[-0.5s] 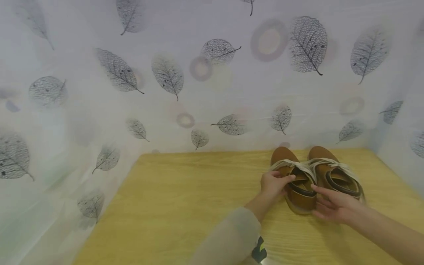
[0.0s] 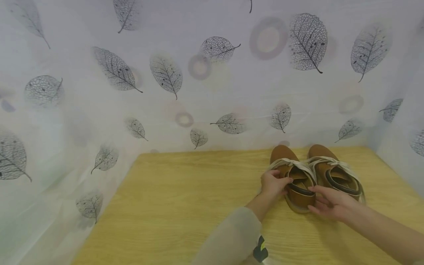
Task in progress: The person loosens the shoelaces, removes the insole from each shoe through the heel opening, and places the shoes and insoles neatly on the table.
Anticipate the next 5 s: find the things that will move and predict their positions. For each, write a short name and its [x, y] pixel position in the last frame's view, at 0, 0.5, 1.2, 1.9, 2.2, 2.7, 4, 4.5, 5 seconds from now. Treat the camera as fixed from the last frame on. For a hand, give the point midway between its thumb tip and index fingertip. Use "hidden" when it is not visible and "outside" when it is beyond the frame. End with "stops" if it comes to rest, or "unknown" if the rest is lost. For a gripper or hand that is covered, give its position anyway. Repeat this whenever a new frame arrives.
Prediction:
brown shoe with cream laces: [295, 179] [291, 180] [284, 184] [275, 191] [272, 192] [270, 192] [267, 198] stops
left hand: [288, 176] [284, 179] [278, 184] [271, 195] [270, 197] [268, 189] [265, 188] [262, 191] [260, 191]

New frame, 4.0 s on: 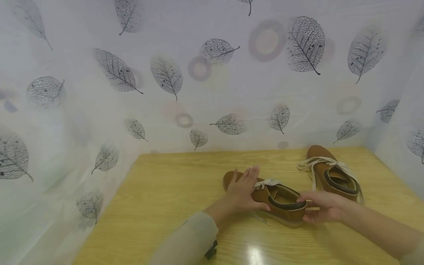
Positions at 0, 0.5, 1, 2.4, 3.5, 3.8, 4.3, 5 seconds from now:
brown shoe with cream laces: [266, 198] [265, 198] [266, 199] [259, 206] [256, 214] stops
right hand: [299, 202] [299, 199] [298, 198] [292, 201] [292, 209] stops

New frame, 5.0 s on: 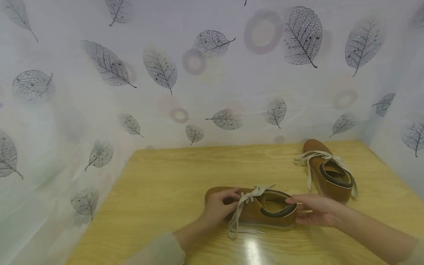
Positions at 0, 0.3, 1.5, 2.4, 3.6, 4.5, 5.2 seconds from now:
left hand: [242, 201] [244, 204] [230, 206] [214, 209] [191, 207] [174, 204] [163, 198]

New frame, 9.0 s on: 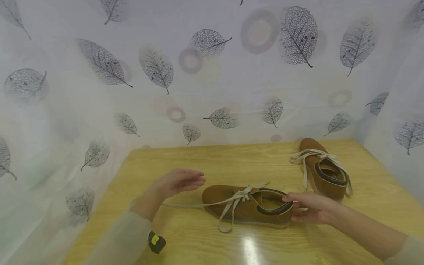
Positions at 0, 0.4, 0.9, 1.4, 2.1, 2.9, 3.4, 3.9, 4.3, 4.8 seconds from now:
left hand: [199, 175] [216, 174] [231, 173] [248, 184] [249, 185] [229, 168] [212, 162] [195, 161] [172, 161] [145, 157]

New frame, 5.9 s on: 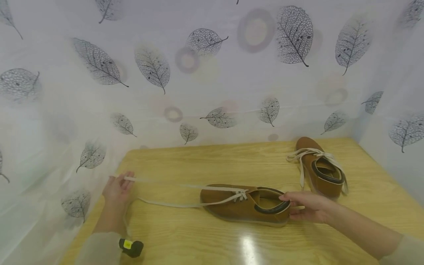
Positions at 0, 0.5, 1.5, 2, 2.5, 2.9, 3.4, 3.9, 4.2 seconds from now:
left hand: [115, 176] [132, 184] [168, 174] [183, 176] [201, 182] [214, 184] [236, 195] [244, 196] [245, 196]

